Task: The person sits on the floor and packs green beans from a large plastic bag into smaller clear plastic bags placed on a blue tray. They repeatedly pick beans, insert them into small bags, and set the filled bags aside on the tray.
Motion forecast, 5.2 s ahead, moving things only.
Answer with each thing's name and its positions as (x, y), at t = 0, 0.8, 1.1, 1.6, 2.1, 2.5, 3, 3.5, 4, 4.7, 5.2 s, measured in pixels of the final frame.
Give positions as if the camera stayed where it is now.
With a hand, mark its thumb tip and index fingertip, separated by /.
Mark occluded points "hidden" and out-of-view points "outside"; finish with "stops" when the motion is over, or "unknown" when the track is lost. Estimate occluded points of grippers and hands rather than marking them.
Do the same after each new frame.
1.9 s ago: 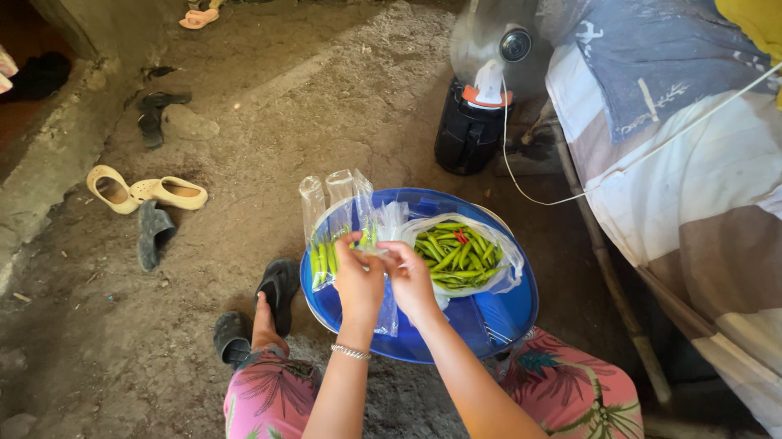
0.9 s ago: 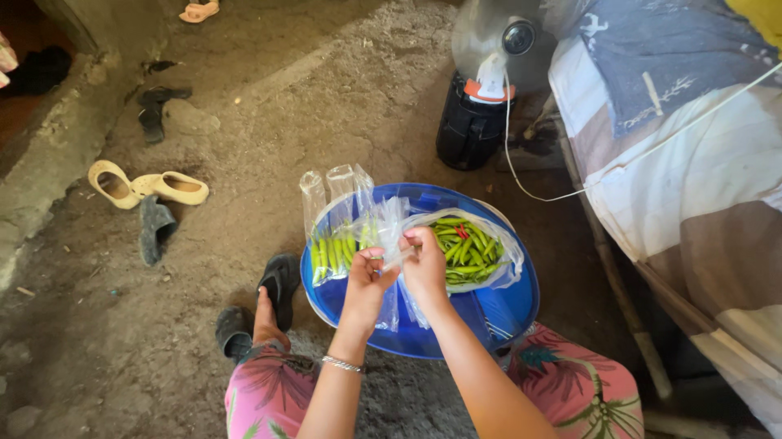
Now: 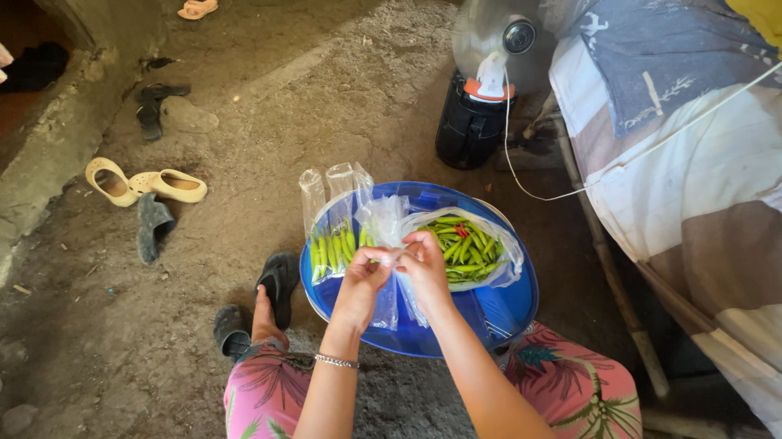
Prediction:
small clear plastic bag: (393, 259) (377, 262) (386, 258) (379, 254) (387, 253) (375, 280) (365, 262) (368, 263) (375, 267) (374, 285) (369, 289)
green bean pod: hidden hidden hidden hidden hidden hidden hidden (436, 218) (391, 250) (387, 266) (365, 291)
left hand: (389, 262)/(386, 261) (364, 261)/(351, 244) (386, 271)/(366, 245) (369, 251)/(352, 246) (391, 250)/(372, 242) (370, 272)/(361, 274) (359, 265)/(355, 261) (360, 264)/(363, 253) (375, 266)/(374, 249) (376, 270)/(379, 258) (373, 271)/(377, 258)
right hand: (398, 254)/(405, 243) (386, 269)/(396, 256) (398, 252)/(411, 244) (385, 259)/(395, 244) (393, 255)/(387, 238) (389, 270)/(378, 267) (438, 256)/(436, 261) (432, 237)/(434, 191) (396, 251)/(406, 238) (400, 259)/(398, 257) (384, 273)/(381, 274)

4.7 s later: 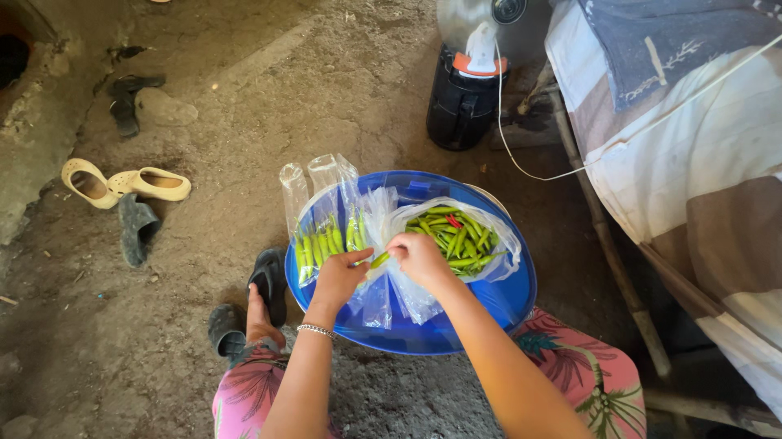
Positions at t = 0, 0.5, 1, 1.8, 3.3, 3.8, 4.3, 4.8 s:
green bean pod: (379, 261) (358, 287) hidden hidden hidden hidden hidden hidden
green bean pod: hidden hidden hidden hidden hidden (431, 224) (393, 254) hidden
right hand: (393, 252)/(390, 251) (377, 268)/(373, 268) (434, 237)/(430, 233) (428, 229)/(431, 222) (422, 222)/(425, 219) (445, 215)/(450, 214) (406, 249)/(407, 242) (384, 264)/(386, 260)

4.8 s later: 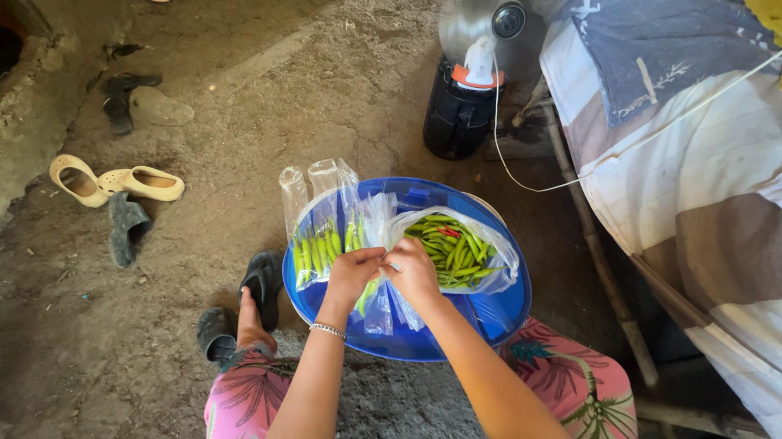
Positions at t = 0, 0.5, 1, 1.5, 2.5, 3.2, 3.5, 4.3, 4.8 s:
green bean pod: hidden hidden hidden hidden hidden hidden hidden (385, 250) (373, 268)
right hand: (383, 268)/(385, 264) (454, 228)/(450, 225) (450, 230)/(450, 221) (430, 243)/(419, 237) (383, 269)/(388, 257) (455, 237)/(454, 235) (464, 231)/(462, 228) (395, 251)/(396, 243) (381, 254)/(385, 248)

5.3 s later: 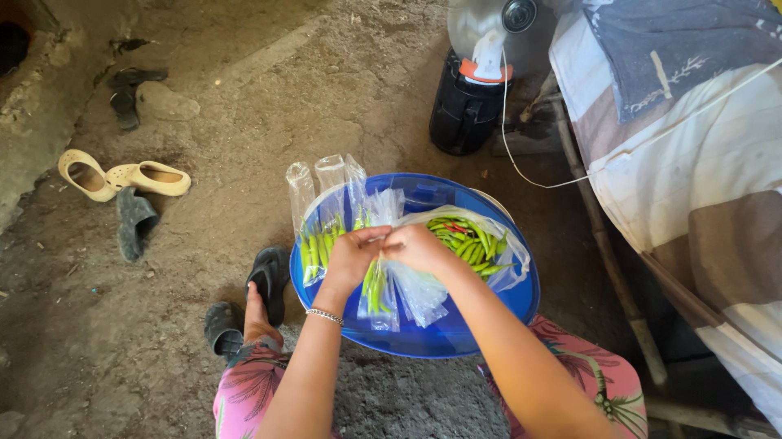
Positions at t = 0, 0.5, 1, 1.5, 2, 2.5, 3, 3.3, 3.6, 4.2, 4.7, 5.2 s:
small clear plastic bag: (375, 279) (381, 221) (382, 227) (370, 226) (359, 231) (358, 237) (356, 239) (354, 242) (351, 244) (360, 243) (370, 232) (382, 243)
green bean pod: hidden hidden hidden hidden hidden hidden (421, 234) (409, 240) (404, 243) (410, 227) (415, 223) (432, 240)
left hand: (382, 243)/(388, 230) (346, 224)/(351, 217) (364, 221)/(362, 204) (358, 229)/(345, 222) (347, 236)/(313, 219) (396, 239)/(384, 234) (388, 239)/(385, 235) (389, 240)/(388, 237) (380, 242)/(379, 241) (395, 244)/(385, 244) (393, 231)/(392, 220) (407, 264)/(392, 255)
right hand: (387, 255)/(387, 252) (418, 210)/(412, 205) (410, 232)/(408, 228) (428, 217)/(421, 210) (459, 230)/(455, 227) (466, 220)/(470, 215) (448, 230)/(450, 232) (425, 235)/(428, 234) (420, 234)/(425, 234) (426, 222)/(433, 220) (429, 219)/(440, 217) (447, 229)/(447, 235)

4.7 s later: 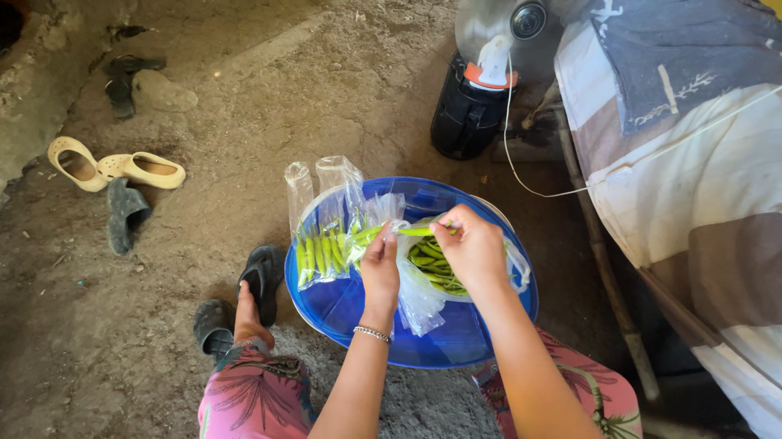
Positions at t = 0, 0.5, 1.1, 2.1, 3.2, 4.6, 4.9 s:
small clear plastic bag: (369, 237) (380, 247) (378, 244) (374, 250) (374, 249) (387, 245) (391, 244)
green bean pod: (418, 230) (431, 246) (432, 241) (420, 251) (438, 232) (432, 269) (434, 278)
left hand: (393, 236)/(392, 225) (405, 270)/(390, 259) (378, 258)/(382, 254) (381, 259)/(371, 264) (383, 252)/(389, 252) (382, 232)/(391, 241) (404, 237)/(399, 249)
right hand: (432, 227)/(443, 225) (447, 236)/(447, 242) (450, 235)/(456, 245) (440, 243)/(447, 252) (469, 221)/(472, 228) (409, 236)/(417, 238) (409, 240)/(411, 244)

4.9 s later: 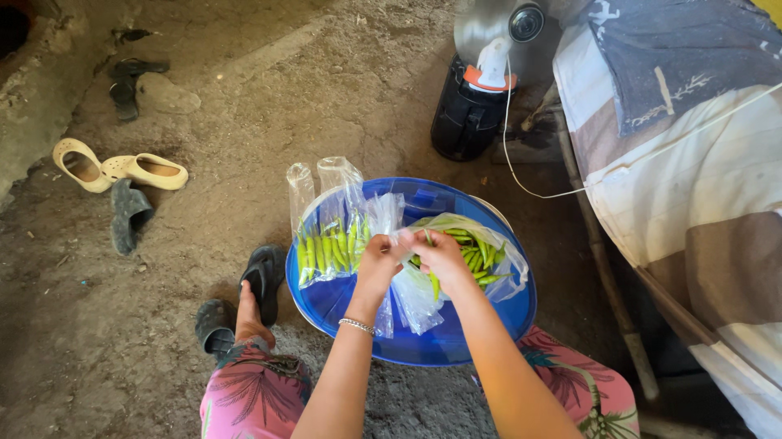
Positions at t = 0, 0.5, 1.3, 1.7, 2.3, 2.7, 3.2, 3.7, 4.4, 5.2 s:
small clear plastic bag: (391, 245) (393, 252) (381, 254) (382, 254) (385, 256) (374, 257) (393, 225) (391, 226) (399, 224) (400, 227)
green bean pod: (434, 278) (450, 245) (440, 258) (437, 258) hidden hidden hidden hidden hidden hidden
left hand: (404, 238)/(399, 250) (408, 255)/(392, 244) (410, 262)/(400, 257) (413, 262)/(407, 261) (427, 268)/(422, 261) (409, 256)/(409, 252) (344, 191)/(334, 177) (359, 193)/(349, 184) (385, 199)/(362, 185) (380, 202)/(360, 198)
right hand: (409, 241)/(411, 245) (466, 216)/(469, 235) (464, 236)/(465, 256) (450, 238)/(453, 258) (433, 262)/(431, 260) (417, 262)/(410, 242) (388, 252)/(388, 234) (411, 227)/(394, 226) (413, 233)/(412, 233) (416, 231)/(414, 237)

